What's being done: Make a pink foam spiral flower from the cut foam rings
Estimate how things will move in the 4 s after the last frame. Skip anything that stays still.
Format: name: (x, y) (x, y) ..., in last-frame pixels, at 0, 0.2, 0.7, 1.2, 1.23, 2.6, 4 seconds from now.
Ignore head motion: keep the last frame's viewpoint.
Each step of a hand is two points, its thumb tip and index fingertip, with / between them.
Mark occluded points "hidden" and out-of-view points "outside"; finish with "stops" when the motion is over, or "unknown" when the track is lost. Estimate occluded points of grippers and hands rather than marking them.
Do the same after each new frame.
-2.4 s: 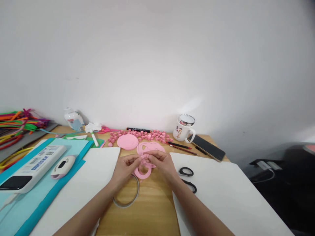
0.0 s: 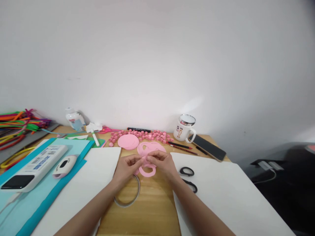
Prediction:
right hand: (148, 158)/(148, 156) (149, 157)/(147, 154) (148, 159)/(148, 156) (149, 158)/(149, 156) (148, 158)/(149, 156) (148, 158)/(149, 156) (145, 164)/(147, 161)

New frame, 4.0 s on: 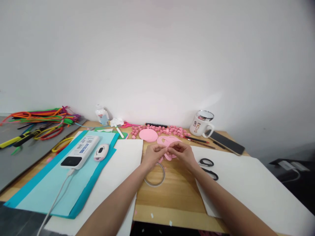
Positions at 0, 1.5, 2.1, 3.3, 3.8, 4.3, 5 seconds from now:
left hand: (170, 149)/(169, 150) (166, 145)/(165, 146) (172, 155)/(170, 150) (167, 144)/(167, 146) (167, 145)/(166, 144) (167, 145)/(165, 143) (169, 148)/(169, 146)
right hand: (170, 150)/(170, 148) (169, 150)/(168, 143) (170, 150)/(170, 144) (166, 154)/(164, 146) (168, 152)/(167, 147) (169, 150)/(170, 146) (171, 149)/(172, 145)

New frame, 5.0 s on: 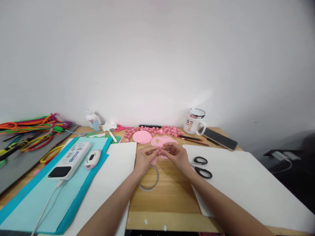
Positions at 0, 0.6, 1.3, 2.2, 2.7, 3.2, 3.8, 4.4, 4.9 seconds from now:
pink foam spiral strip: (159, 152) (160, 151) (160, 152) (162, 151) (161, 150) (161, 150) (152, 152) (151, 151) (153, 153)
roll of white tape: (148, 178) (148, 178) (148, 178) (148, 178) (148, 178) (148, 178) (147, 176) (149, 168) (150, 167)
left hand: (161, 151)/(161, 148) (160, 153)/(163, 151) (160, 154)/(163, 151) (164, 153)/(162, 149) (162, 152)/(162, 148) (162, 152)/(164, 147) (153, 145)/(154, 141) stops
right hand: (163, 152)/(164, 147) (163, 153)/(160, 152) (163, 154)/(161, 153) (163, 152)/(163, 152) (163, 153)/(162, 152) (163, 152)/(162, 152) (157, 188)/(156, 185) (155, 178)/(149, 166) (193, 175)/(177, 159)

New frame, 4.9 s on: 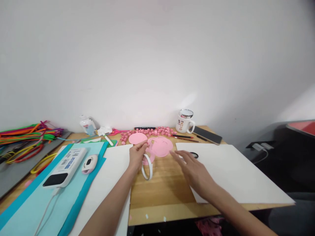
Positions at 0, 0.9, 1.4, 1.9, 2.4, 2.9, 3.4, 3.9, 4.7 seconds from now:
pink foam spiral strip: (149, 153) (149, 152) (150, 151) (151, 151) (152, 152) (154, 153) stops
roll of white tape: (147, 167) (146, 168) (146, 169) (147, 171) (147, 173) (147, 174) (147, 176) (145, 175) (149, 178)
black-handled scissors: (193, 156) (179, 163) (162, 174) (164, 175) (165, 177) (167, 180) (166, 181) (188, 162) (185, 161)
left hand: (149, 144)/(148, 142) (149, 144)/(149, 142) (151, 144)/(151, 142) (153, 146)/(154, 143) (154, 147)/(156, 145) (157, 150)/(158, 146) (160, 153)/(161, 150) (158, 154)/(160, 151) (159, 151)/(159, 147)
right hand: (187, 168)/(172, 155) (186, 169)/(175, 151) (171, 179)/(154, 166) (171, 183)/(155, 168) (171, 184)/(157, 175) (173, 186)/(159, 184) (172, 188)/(159, 186) (191, 165)/(180, 156) (186, 158)/(185, 162)

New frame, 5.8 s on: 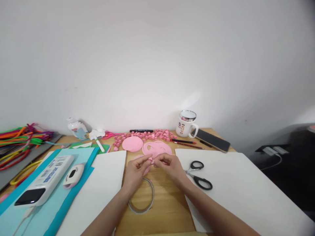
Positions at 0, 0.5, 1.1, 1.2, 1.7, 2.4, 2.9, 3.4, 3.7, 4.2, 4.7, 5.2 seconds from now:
pink foam spiral strip: (152, 161) (153, 162) (152, 161) (152, 161) (153, 162) (152, 162) (152, 162) (152, 162) (145, 158) (152, 162) stops
left hand: (152, 161)/(153, 155) (153, 164)/(157, 158) (151, 161)/(153, 157) (151, 162)/(153, 157) (152, 162)/(156, 159) (153, 163)/(157, 161) (152, 163)/(156, 160) (151, 161)/(152, 156) (145, 156)/(145, 152) (152, 161)/(153, 159) (154, 164)/(157, 160) (155, 165)/(158, 160)
right hand: (155, 161)/(155, 164) (155, 162)/(158, 160) (154, 161)/(156, 164) (154, 161)/(156, 163) (155, 161)/(153, 164) (155, 163)/(153, 164) (155, 162)/(153, 163) (157, 158)/(156, 162) (153, 174)/(153, 174) (158, 163)/(154, 162) stops

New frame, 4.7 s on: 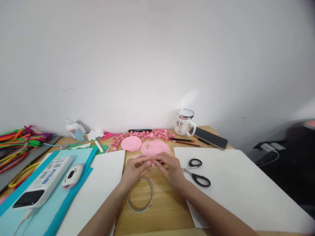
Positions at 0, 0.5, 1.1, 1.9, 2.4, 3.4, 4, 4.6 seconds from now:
pink foam spiral strip: (151, 160) (152, 161) (151, 161) (150, 161) (150, 162) (150, 160) (144, 156) (145, 161)
left hand: (152, 163)/(155, 159) (153, 164)/(156, 159) (151, 161)/(150, 156) (151, 160)/(152, 157) (150, 161)/(150, 156) (146, 154)/(151, 158) (141, 158)/(145, 154) (139, 162)/(143, 154)
right hand: (155, 162)/(152, 162) (153, 162)/(154, 162) (154, 165)/(149, 159) (154, 165)/(148, 157) (153, 165)/(148, 159) (155, 161)/(154, 159) (148, 141)/(148, 142) (154, 142)/(152, 143)

